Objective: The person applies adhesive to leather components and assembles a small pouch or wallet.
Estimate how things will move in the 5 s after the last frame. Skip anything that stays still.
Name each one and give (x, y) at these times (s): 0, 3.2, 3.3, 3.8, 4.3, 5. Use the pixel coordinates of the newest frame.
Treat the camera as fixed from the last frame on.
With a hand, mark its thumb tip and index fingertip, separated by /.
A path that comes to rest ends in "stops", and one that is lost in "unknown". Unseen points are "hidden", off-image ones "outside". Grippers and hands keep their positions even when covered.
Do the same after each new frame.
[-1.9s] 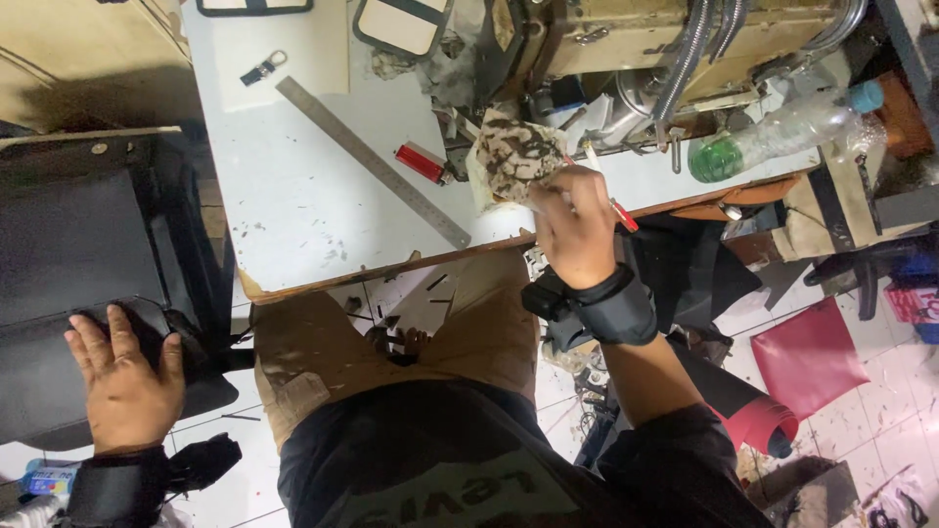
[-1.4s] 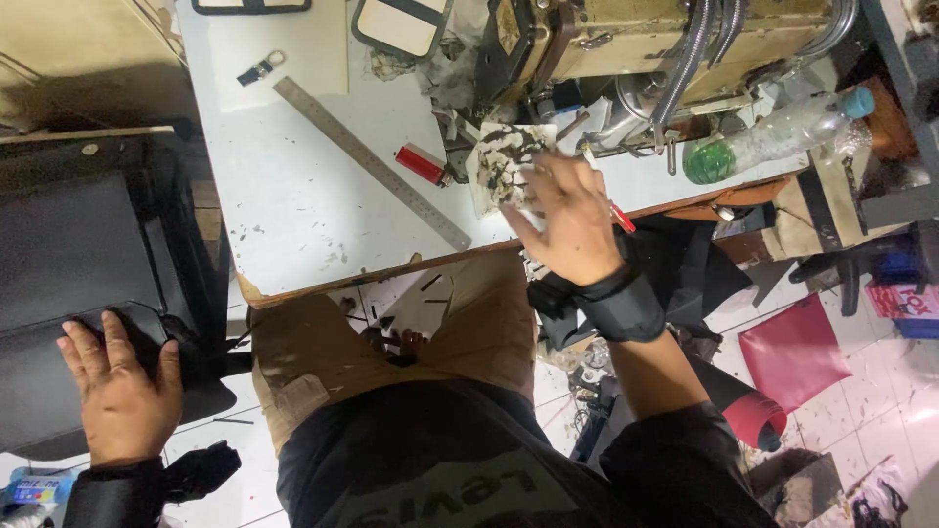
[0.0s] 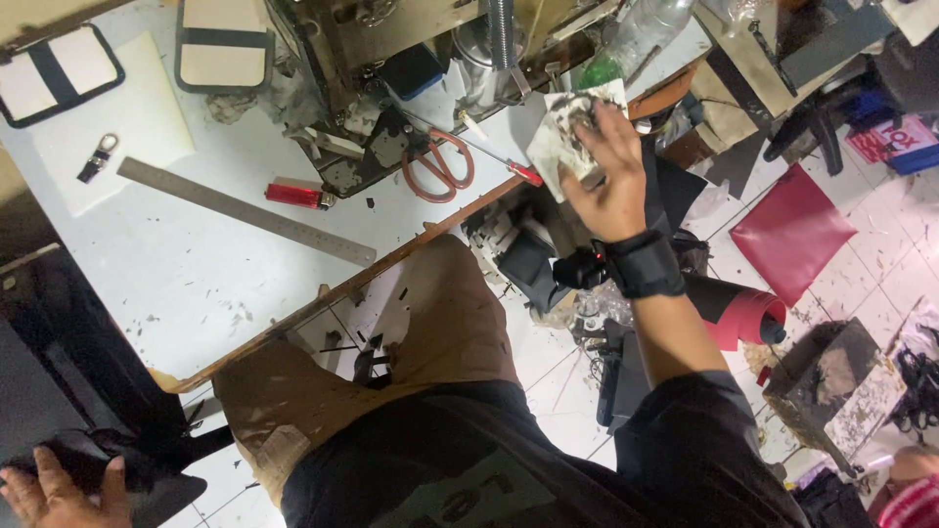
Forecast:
stained white square card: (577, 138) (532, 108) stops
black leather wallet: (81, 478) outside (1, 388) (179, 274) (136, 283) (158, 282)
left hand: (124, 465)/(42, 465) outside outside outside outside outside
right hand: (567, 168)/(579, 125) (238, 360)/(206, 287) (181, 410)/(128, 315) (144, 291)/(118, 247) (116, 306)/(75, 287) (135, 309)/(87, 284)

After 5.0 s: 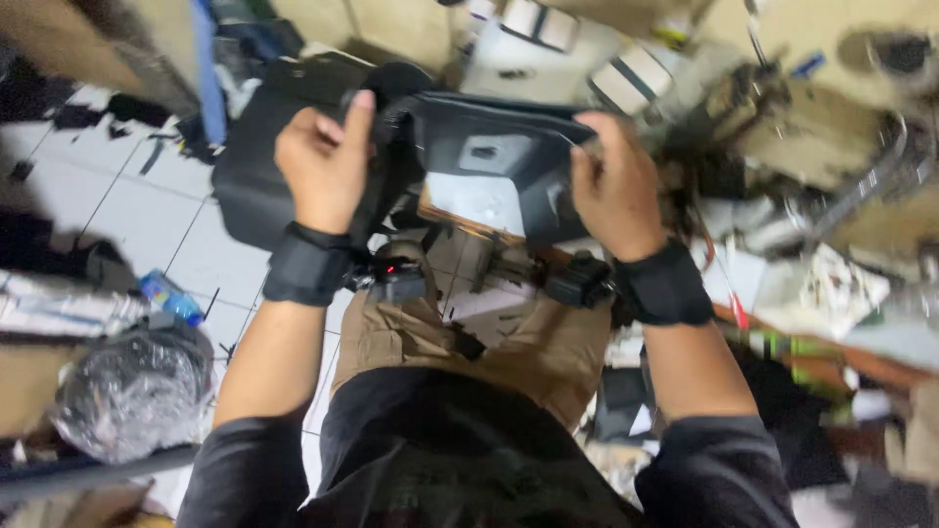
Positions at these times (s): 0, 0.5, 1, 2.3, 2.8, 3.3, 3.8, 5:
black leather wallet: (484, 150) (467, 122) (452, 147) (497, 149) (497, 165) (482, 172) (490, 172) (496, 164)
brown sandpaper strip: hidden hidden hidden (712, 148) (633, 196) (595, 218) (626, 199) (631, 175)
left hand: (367, 106)/(346, 141) (413, 153)/(390, 152) (423, 153)/(400, 139) (458, 149)/(425, 176) (467, 182)/(437, 196) (455, 197)/(458, 191) (458, 199)/(450, 201) (465, 189)/(446, 204)
right hand: (576, 148)/(584, 116) (568, 168)/(578, 135) (634, 224)/(631, 203) (729, 193)/(725, 186) (646, 199)/(664, 180) (604, 212)/(617, 181) (605, 205)/(638, 163) (611, 180)/(645, 146)

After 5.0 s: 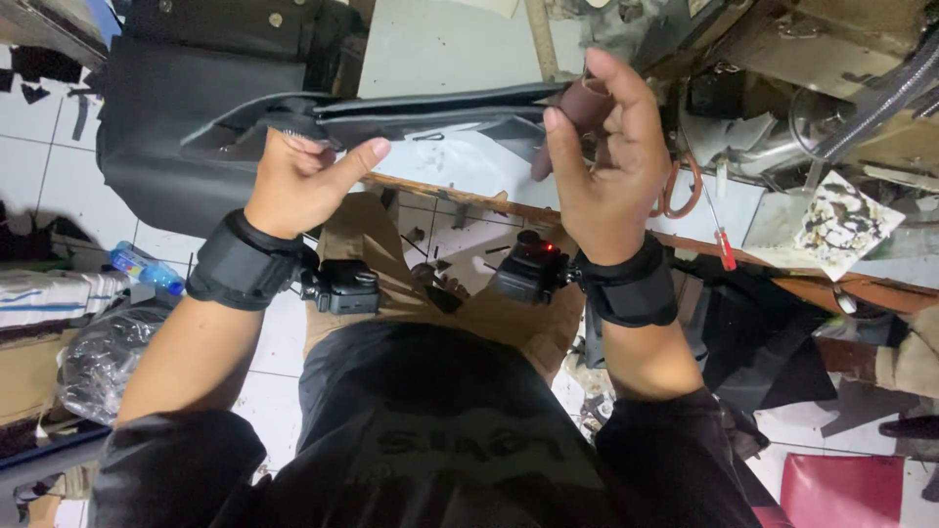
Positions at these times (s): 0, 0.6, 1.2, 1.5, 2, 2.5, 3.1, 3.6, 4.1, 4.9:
black leather wallet: (403, 117) (404, 122) (413, 126) (409, 126) (416, 112) (415, 85) (424, 86) (426, 91) (421, 85) (439, 85)
brown sandpaper strip: (577, 111) (576, 102) (582, 111) (589, 115) (615, 125) (494, 42) hidden hidden hidden hidden
left hand: (380, 149)/(362, 172) (396, 158)/(381, 182) (394, 159)/(400, 145) (396, 159)/(400, 154) (387, 150)/(389, 146) (408, 138)/(411, 130) (410, 146)/(408, 143) (414, 141)/(410, 148) (416, 138)/(423, 136) (415, 147)/(425, 131)
right hand: (552, 120)/(591, 67) (556, 102)/(587, 58) (561, 114)/(588, 68) (566, 120)/(599, 60) (589, 123)/(625, 118) (497, 90)/(483, 34) (478, 121)/(442, 62) (469, 124)/(432, 73) (466, 116)/(429, 63) (442, 144)/(395, 99)

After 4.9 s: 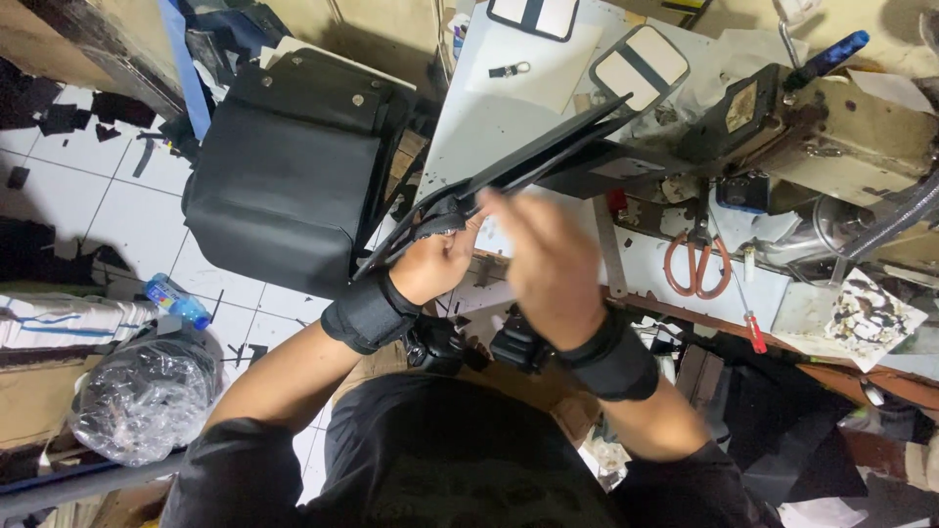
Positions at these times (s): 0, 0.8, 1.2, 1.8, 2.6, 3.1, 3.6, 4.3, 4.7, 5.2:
black leather wallet: (506, 173) (509, 164) (508, 167) (508, 172) (503, 174) (488, 185) (478, 183) (485, 192) (481, 194) (476, 195)
left hand: (479, 222)/(489, 209) (477, 218)/(486, 212) (477, 223)/(488, 212) (474, 227)/(486, 219) (475, 224)/(486, 210) (478, 219)/(481, 216) (478, 216)/(469, 228) (484, 220)/(469, 226) (482, 222)/(463, 242) (477, 222)/(469, 225)
right hand: (519, 225)/(489, 188) (515, 221)/(486, 185) (515, 227)/(484, 190) (519, 226)/(488, 192) (541, 219)/(517, 177) (566, 202)/(552, 161) (551, 195)/(536, 158) (593, 216)/(576, 173) (595, 225)/(580, 175) (602, 206)/(599, 160)

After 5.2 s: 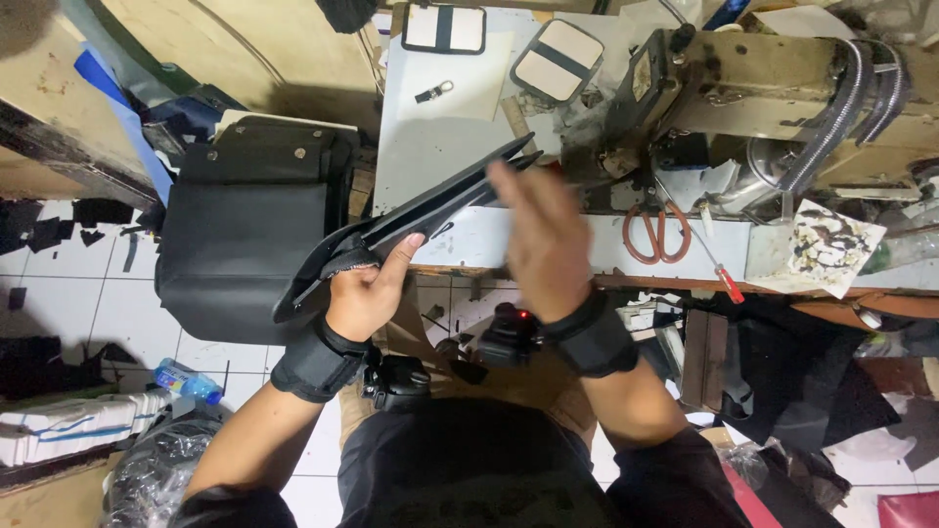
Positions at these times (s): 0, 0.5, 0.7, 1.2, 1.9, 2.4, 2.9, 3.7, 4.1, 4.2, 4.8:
left hand: (416, 241)/(412, 246) (416, 239)/(408, 252) (414, 240)/(405, 248) (418, 241)/(412, 238) (410, 234)/(403, 235) (410, 229)/(405, 224) (410, 237)/(403, 243) (407, 237)/(401, 254) (414, 238)/(409, 241) (411, 239)/(407, 242) (417, 231)/(418, 234)
right hand: (519, 202)/(497, 161) (540, 195)/(522, 152) (546, 197)/(525, 150) (551, 208)/(528, 166) (532, 185)/(515, 146) (541, 176)/(527, 140) (544, 184)/(525, 150) (574, 174)/(555, 135) (570, 175)/(549, 140) (586, 172)/(566, 135) (507, 190)/(484, 152)

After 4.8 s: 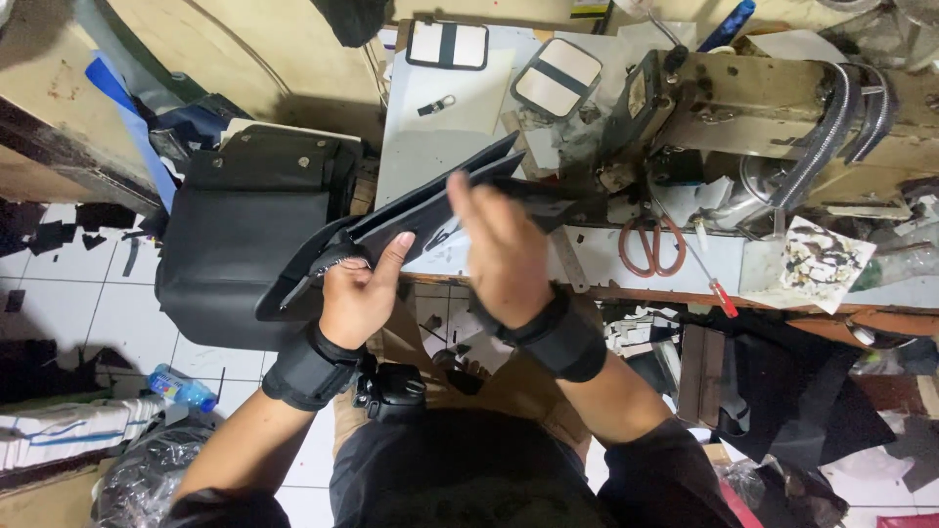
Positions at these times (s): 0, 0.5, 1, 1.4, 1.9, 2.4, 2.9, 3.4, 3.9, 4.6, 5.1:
black leather wallet: (403, 220) (405, 220) (405, 217) (403, 222) (397, 225) (412, 227) (437, 207) (396, 196) (423, 208) (389, 171) (425, 215)
brown sandpaper strip: hidden hidden hidden hidden hidden hidden hidden (528, 188) (561, 218) (455, 214) (449, 192)
left hand: (407, 243)/(408, 246) (409, 248)/(406, 263) (407, 245)/(399, 264) (405, 248)/(404, 252) (401, 248)/(401, 251) (415, 247)/(406, 280) (422, 249)/(427, 246) (381, 176)/(387, 208) (404, 164)/(401, 157) (388, 257)/(405, 186) (351, 225)/(383, 174)
right hand: (495, 205)/(473, 168) (483, 212)/(458, 177) (485, 213)/(458, 176) (549, 187)/(530, 143) (535, 190)/(515, 152) (489, 220)/(466, 180) (428, 261)/(392, 224) (535, 210)/(521, 177) (537, 225)/(534, 172) (430, 235)/(424, 172) (429, 214)/(419, 157)

